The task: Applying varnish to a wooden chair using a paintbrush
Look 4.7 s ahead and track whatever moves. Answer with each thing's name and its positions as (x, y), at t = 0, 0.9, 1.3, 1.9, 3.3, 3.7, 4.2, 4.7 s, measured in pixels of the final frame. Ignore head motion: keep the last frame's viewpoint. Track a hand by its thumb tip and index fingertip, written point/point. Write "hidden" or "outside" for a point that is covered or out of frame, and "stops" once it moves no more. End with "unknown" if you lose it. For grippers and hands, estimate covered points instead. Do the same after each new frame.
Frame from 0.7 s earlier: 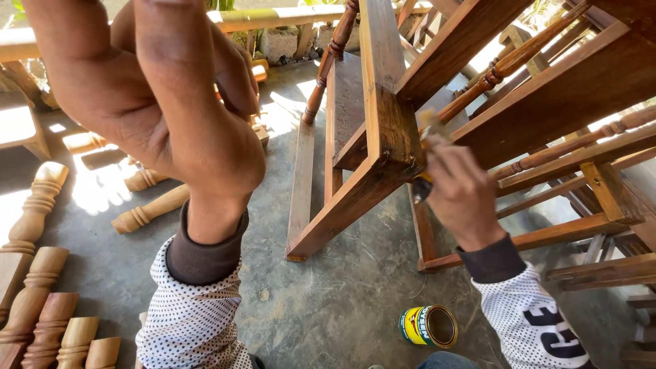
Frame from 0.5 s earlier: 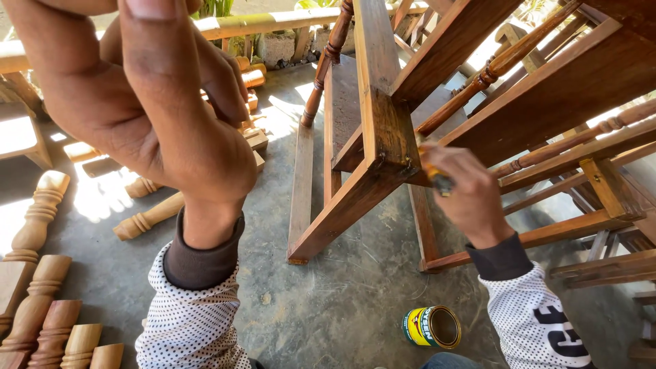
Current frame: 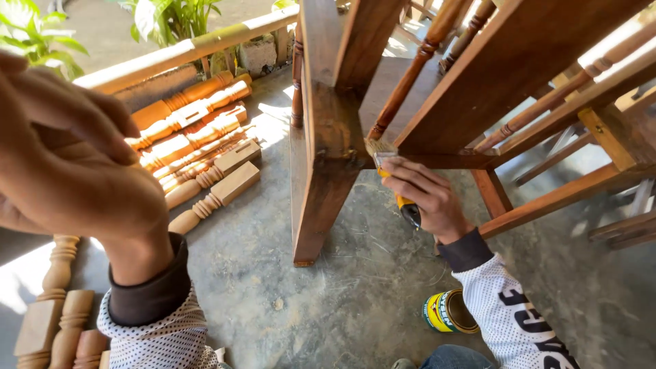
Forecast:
yellow-handled paintbrush: (395, 184) (462, 150) (447, 161) (418, 173) (418, 171) (423, 177) (414, 149) (407, 166)
left hand: outside/(68, 82) (219, 108)/(232, 86) (381, 204)/(376, 189) (371, 134)/(359, 132) (375, 137)/(367, 129) (381, 137)/(361, 137) (376, 144)/(371, 136) (382, 149)/(377, 136)
right hand: (394, 189)/(385, 181) (441, 149)/(459, 142) (430, 154)/(444, 152) (417, 170)/(403, 167) (414, 169)/(404, 164) (418, 173)/(407, 169) (406, 151)/(405, 147) (406, 172)/(401, 162)

